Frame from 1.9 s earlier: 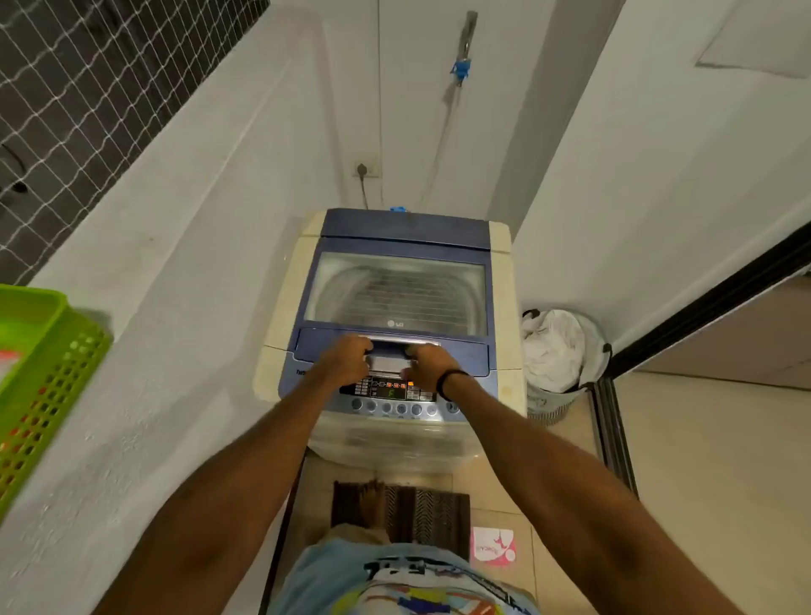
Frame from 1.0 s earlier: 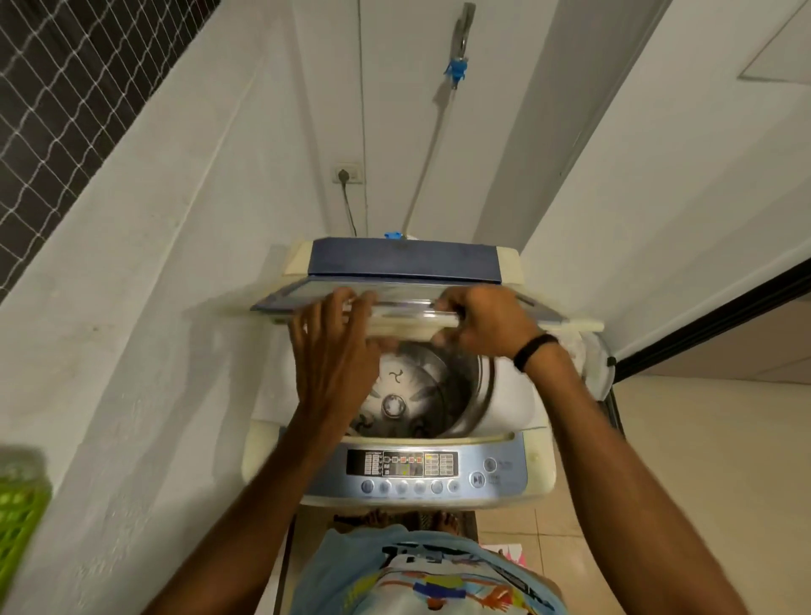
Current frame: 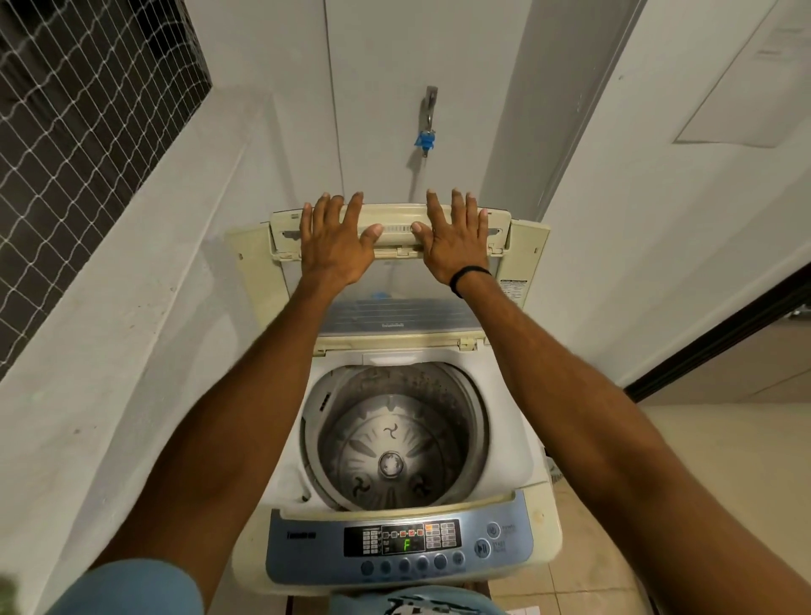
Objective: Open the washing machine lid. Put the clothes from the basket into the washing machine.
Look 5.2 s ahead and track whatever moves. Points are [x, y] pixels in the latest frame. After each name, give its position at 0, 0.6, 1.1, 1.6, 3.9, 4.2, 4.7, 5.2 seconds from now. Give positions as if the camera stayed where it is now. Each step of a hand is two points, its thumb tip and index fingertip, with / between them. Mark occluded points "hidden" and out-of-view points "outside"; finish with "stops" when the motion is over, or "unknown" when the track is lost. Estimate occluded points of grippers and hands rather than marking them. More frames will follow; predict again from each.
white garment: [562, 402] [562, 402] [562, 402] [562, 402] [427, 407] [388, 430] [379, 453] [379, 453]
left hand: [376, 228]/[356, 197] [378, 249]/[352, 208] [470, 387]/[477, 372] [575, 410]/[584, 405] [420, 405]/[423, 397] [382, 426]/[387, 425] [457, 405]/[447, 404] [582, 391]/[575, 393]
right hand: [419, 226]/[435, 195] [440, 254]/[453, 224] [545, 369]/[537, 360] [625, 435]/[619, 431] [455, 366]/[444, 378] [413, 400]/[417, 398] [499, 382]/[493, 387] [578, 410]/[579, 419]

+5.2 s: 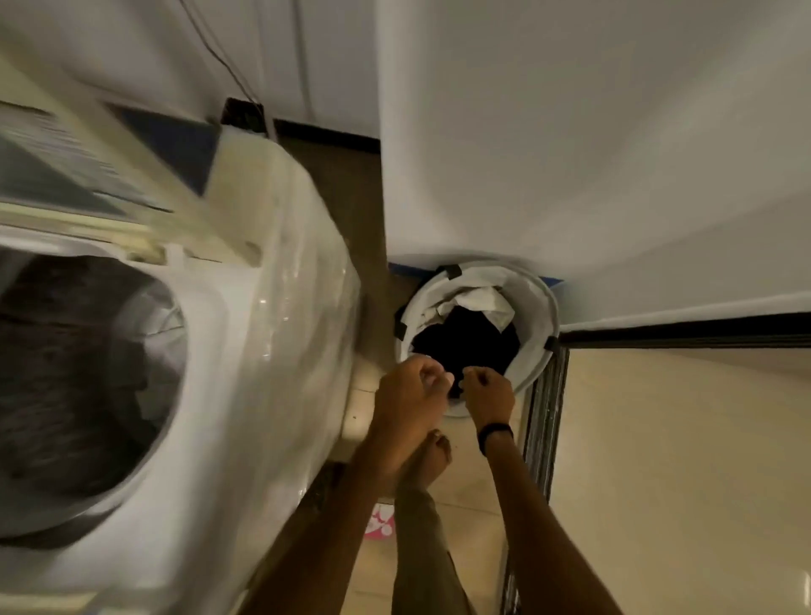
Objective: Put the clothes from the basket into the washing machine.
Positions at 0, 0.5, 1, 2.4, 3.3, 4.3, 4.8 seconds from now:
black garment: [466, 342] [464, 346] [483, 397] outside [164, 369] stops
small white garment: [485, 304] [485, 304] [485, 304] [485, 304] [485, 304] [470, 355] [492, 400]
left hand: [452, 369]/[446, 365] [434, 352]/[433, 352] [468, 362]/[458, 387] outside [277, 419]/[289, 418] [434, 354]/[433, 367] unknown
right hand: [470, 371]/[463, 386] [462, 373]/[480, 366] [516, 425]/[530, 427] outside [399, 393]/[391, 405] [488, 352]/[473, 348] [518, 422]/[491, 388]

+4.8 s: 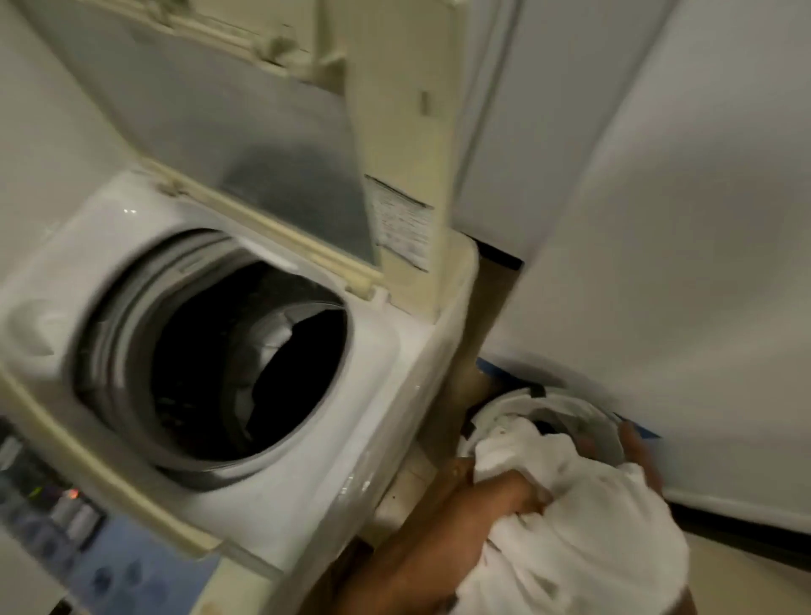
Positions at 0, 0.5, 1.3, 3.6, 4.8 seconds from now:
small white garment: [577, 533] [259, 317] [262, 347] stops
gray and navy garment: [519, 459] [519, 459] [519, 459] [314, 445] [309, 372]
right hand: [632, 555]/[600, 511] [145, 297]/[166, 253] [569, 446]/[556, 444] outside/[119, 455] [217, 386]/[210, 394]

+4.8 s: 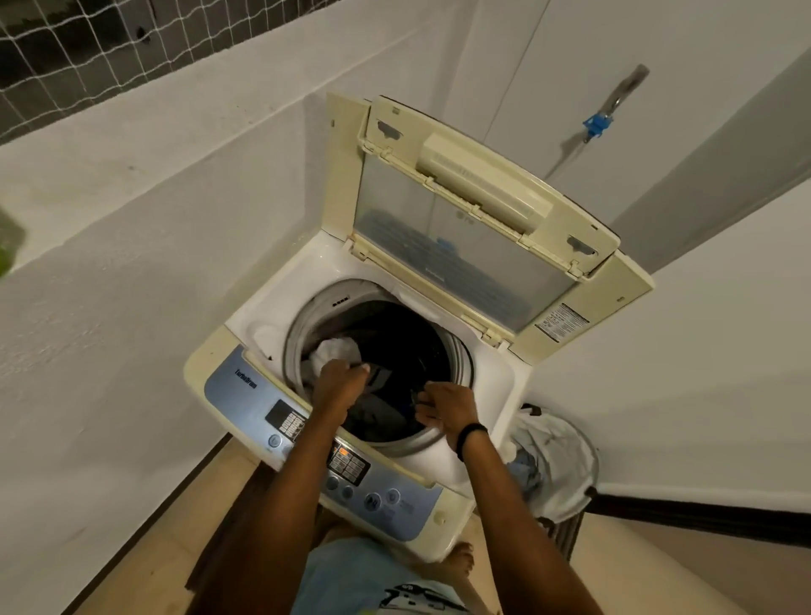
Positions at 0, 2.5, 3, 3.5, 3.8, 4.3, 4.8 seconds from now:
cream cloth: hidden [566, 486] [395, 359] [368, 381] stops
white shirt with printed label: hidden hidden hidden hidden [551, 429] [491, 447] [532, 464]
left hand: [372, 366]/[362, 378] [631, 456]/[657, 448] [438, 356]/[417, 339] [530, 413]/[529, 407] [554, 458]/[552, 454] [505, 468]/[503, 462] unknown
right hand: [432, 391]/[426, 395] [691, 452]/[626, 431] [454, 365]/[444, 347] [559, 411]/[553, 410] [552, 475]/[551, 481] [504, 445]/[503, 451] unknown

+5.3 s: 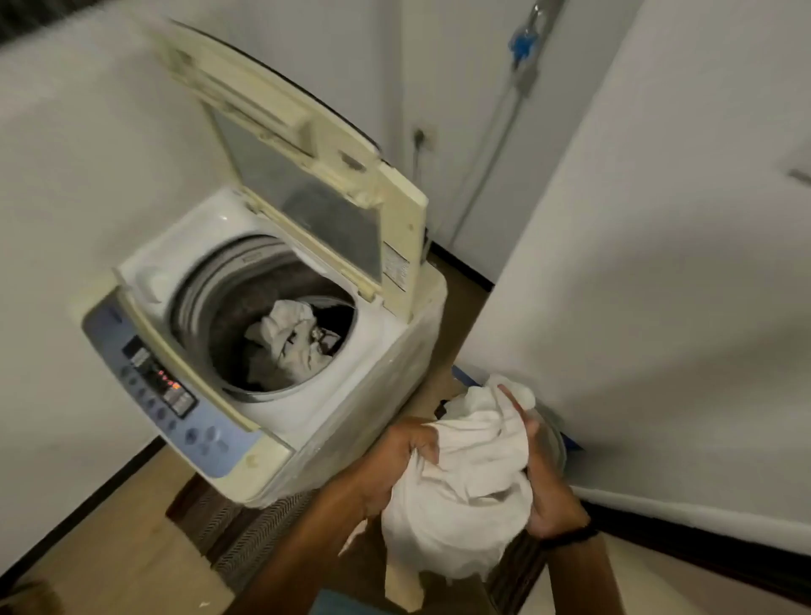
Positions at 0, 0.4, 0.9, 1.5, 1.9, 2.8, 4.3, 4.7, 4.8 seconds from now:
white shirt with printed label: [463, 488] [341, 362] [284, 275] [282, 341] stops
light blue jeans: [482, 467] [482, 467] [482, 467] [482, 467] [482, 467] [499, 451] hidden hidden hidden
left hand: [439, 471]/[450, 466] [244, 347]/[268, 324] [191, 289]/[190, 269] [404, 428]/[409, 430] [468, 450]/[468, 456] [461, 463]/[465, 451] unknown

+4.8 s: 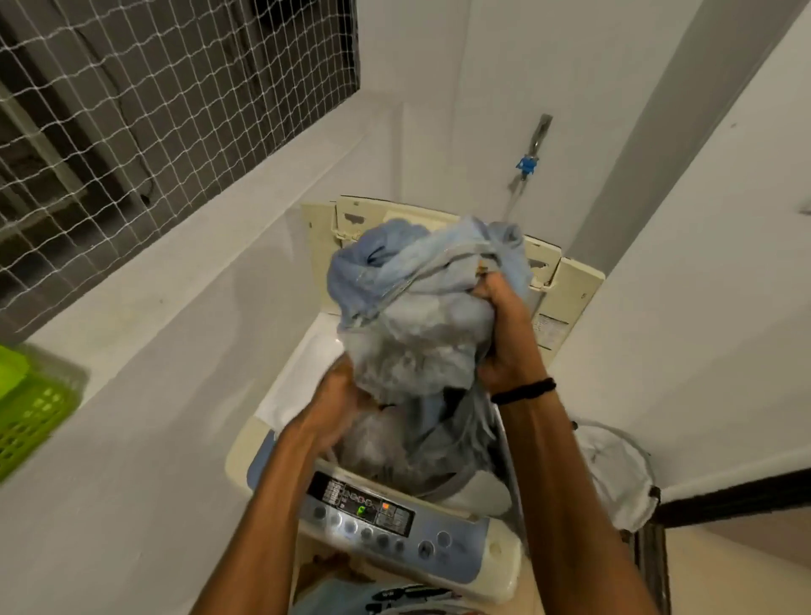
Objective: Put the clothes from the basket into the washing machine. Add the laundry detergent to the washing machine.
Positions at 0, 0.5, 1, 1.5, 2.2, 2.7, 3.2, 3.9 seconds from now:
light blue jeans: hidden [471, 269] [417, 390] [395, 430] stops

